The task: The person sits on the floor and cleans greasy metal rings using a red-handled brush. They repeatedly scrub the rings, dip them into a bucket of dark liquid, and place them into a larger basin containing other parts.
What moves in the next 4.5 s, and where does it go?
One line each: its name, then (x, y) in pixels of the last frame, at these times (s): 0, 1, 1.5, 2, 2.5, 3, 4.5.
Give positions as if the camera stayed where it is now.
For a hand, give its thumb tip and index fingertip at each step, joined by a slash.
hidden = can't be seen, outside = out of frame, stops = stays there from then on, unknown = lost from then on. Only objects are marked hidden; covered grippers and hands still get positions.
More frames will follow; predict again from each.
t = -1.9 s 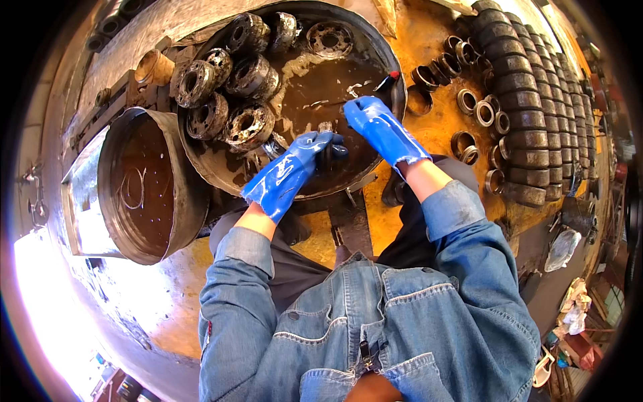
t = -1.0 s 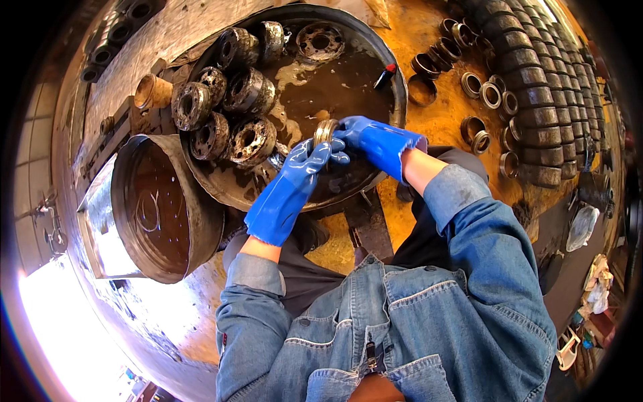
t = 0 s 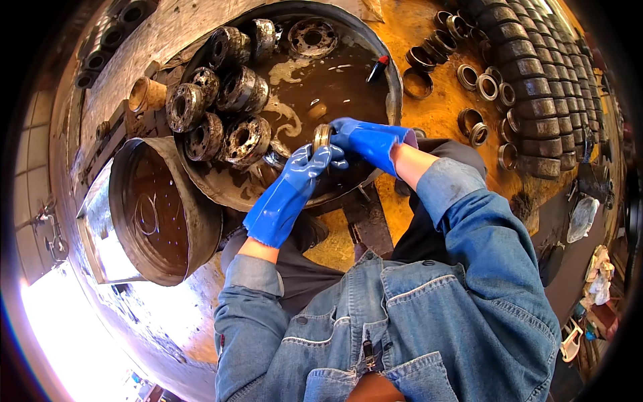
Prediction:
grooved metal ring: (321, 140) (319, 140) (318, 142) (315, 149) (317, 155) (314, 149) (307, 148)
left hand: (331, 154)/(337, 153) (324, 151)/(335, 153) (321, 148)/(334, 152) (316, 142)/(331, 146) (315, 144)/(331, 152) (315, 149)/(327, 153) (303, 147)/(319, 151)

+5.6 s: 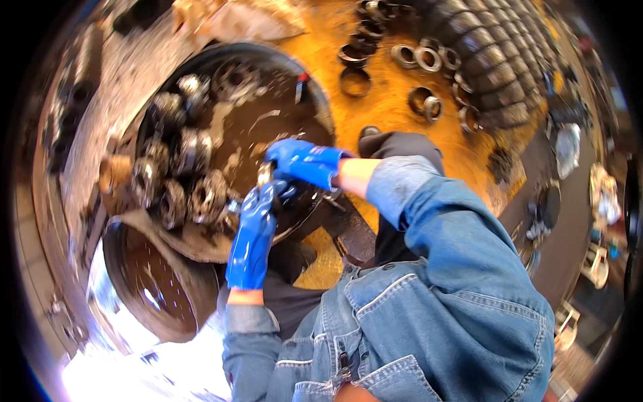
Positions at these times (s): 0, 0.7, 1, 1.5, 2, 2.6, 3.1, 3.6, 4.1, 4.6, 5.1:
grooved metal ring: (266, 178) (278, 172) (283, 166) (285, 171) (277, 181) (270, 176) (272, 178) (270, 182) (267, 186) (278, 183) (275, 181)
red-tipped brush: (301, 87) (301, 87) (301, 87) (301, 87) (301, 87) (301, 87) (301, 87) (301, 87) (301, 87) (301, 87) (277, 122)
left hand: (267, 187)/(277, 184) (281, 181)/(294, 174) (282, 180)/(294, 174) (284, 183)/(296, 178) (277, 183)/(287, 179) (270, 186)/(282, 184) (271, 188)/(282, 185) (279, 193)/(285, 184) (274, 182)/(281, 176) (251, 160)/(285, 161) (236, 166)/(270, 163)
right hand: (272, 179)/(268, 169) (285, 172)/(283, 163) (289, 171)/(288, 167) (293, 167)/(288, 157) (284, 170)/(283, 157) (276, 177)/(281, 167) (277, 178)/(281, 166) (279, 173)/(274, 162) (286, 132)/(295, 132) (289, 103)/(295, 105) (259, 140)/(267, 137)

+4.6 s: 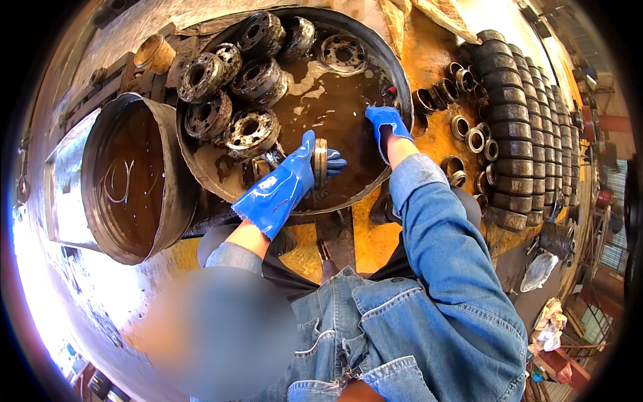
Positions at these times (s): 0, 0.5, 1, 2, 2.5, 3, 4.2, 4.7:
grooved metal ring: (320, 164) (318, 160) (312, 162) (300, 157) (303, 146) (307, 153) (287, 126) (305, 141)
red-tipped brush: (390, 97) (371, 115) (351, 118) (345, 115) (371, 128) (341, 105) (353, 132) (367, 121)
left hand: (311, 129)/(336, 149) (295, 124)/(323, 142) (282, 127)/(312, 143) (266, 126)/(294, 139) (261, 121)/(288, 138) (275, 119)/(307, 131) (256, 113)/(266, 109) (279, 117)/(280, 130)
right hand: (364, 105)/(364, 109) (352, 118)/(355, 120) (335, 121)/(339, 127) (329, 123)/(332, 124) (363, 120)/(356, 127) (329, 108)/(330, 105) (353, 131)/(351, 128) (366, 134)/(358, 125)

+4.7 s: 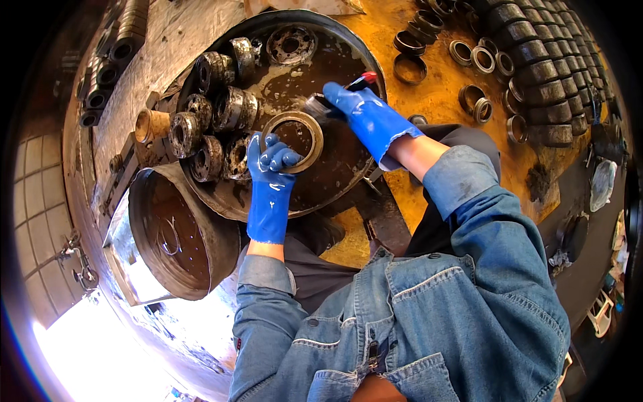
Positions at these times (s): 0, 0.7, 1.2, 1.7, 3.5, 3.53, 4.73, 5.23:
grooved metal ring: (292, 142) (272, 138) (275, 135) (296, 122) (311, 131) (311, 130) (320, 135) (308, 136)
red-tipped brush: (340, 95) (338, 97) (344, 103) hidden (326, 52) stops
left hand: (260, 132)/(262, 144) (238, 134)/(247, 144) (236, 130)/(256, 134) (277, 124)/(298, 125) (309, 138)/(325, 137) (310, 138)/(326, 138) stops
right hand: (346, 108)/(335, 103) (330, 82)/(322, 94) (331, 92)/(345, 93) (303, 130)/(302, 142) (317, 135)/(316, 136) (318, 138)/(317, 139) (315, 144)/(317, 137) (312, 142)/(316, 144)

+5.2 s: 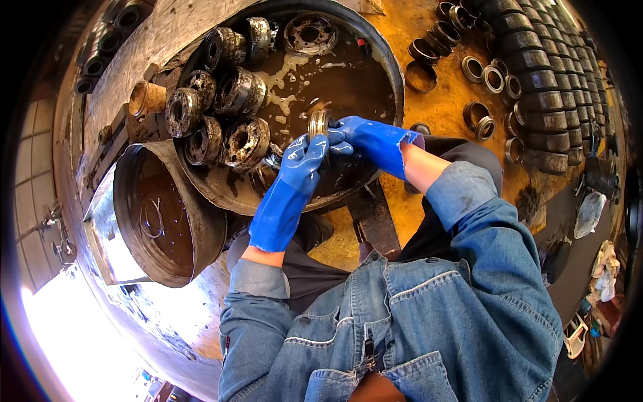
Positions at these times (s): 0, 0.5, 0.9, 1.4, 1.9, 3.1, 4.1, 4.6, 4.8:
grooved metal ring: (318, 129) (322, 130) (322, 130) (320, 133) (326, 141) (323, 142) (319, 138) stops
left hand: (325, 137)/(340, 135) (326, 138)/(342, 136) (327, 139)/(342, 137) (323, 138)/(339, 137) (327, 146)/(336, 148) (333, 157)/(340, 156) (325, 147)/(336, 144) stops
right hand: (320, 136)/(322, 138) (324, 141)/(327, 133) (322, 140)/(326, 136) (328, 142)/(329, 135) (333, 138)/(331, 128) (329, 143)/(330, 130) (323, 137)/(329, 127) (320, 140)/(326, 131) (322, 144)/(330, 137)

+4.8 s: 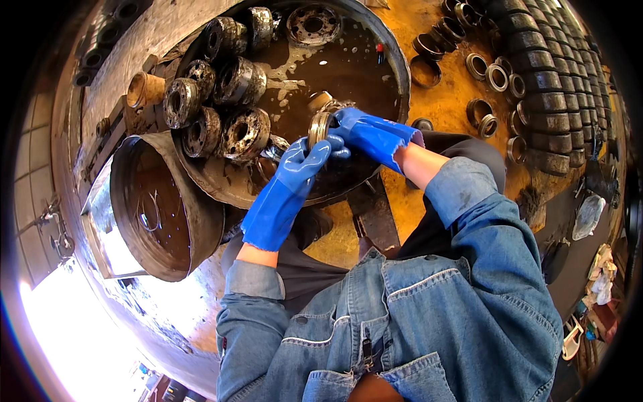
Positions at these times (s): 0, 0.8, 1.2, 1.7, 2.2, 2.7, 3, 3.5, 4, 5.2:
grooved metal ring: (318, 132) (316, 134) (331, 125) (323, 129) (320, 136) (330, 125) (309, 135) (322, 126) (326, 122) (314, 127)
red-tipped brush: (380, 53) (380, 53) (361, 60) (347, 66) (299, 142) (358, 86) (339, 110) (391, 91) (391, 92) (415, 84)
left hand: (322, 140)/(334, 138) (331, 137)/(333, 135) (341, 133)/(341, 134) (344, 138)/(340, 134) (340, 141)/(338, 130) (338, 145)/(333, 136) (332, 142)/(330, 133) (327, 148)/(319, 134) (328, 130)/(317, 121) (318, 148)/(309, 139)
right hand: (322, 138)/(329, 131) (345, 102)/(356, 102) (368, 66)/(375, 70) (366, 79)/(373, 77) (316, 118)/(331, 114) (349, 90)/(361, 85) (326, 100)/(341, 108) (358, 87)/(364, 99) (344, 96)/(350, 92) (348, 84)/(356, 93)

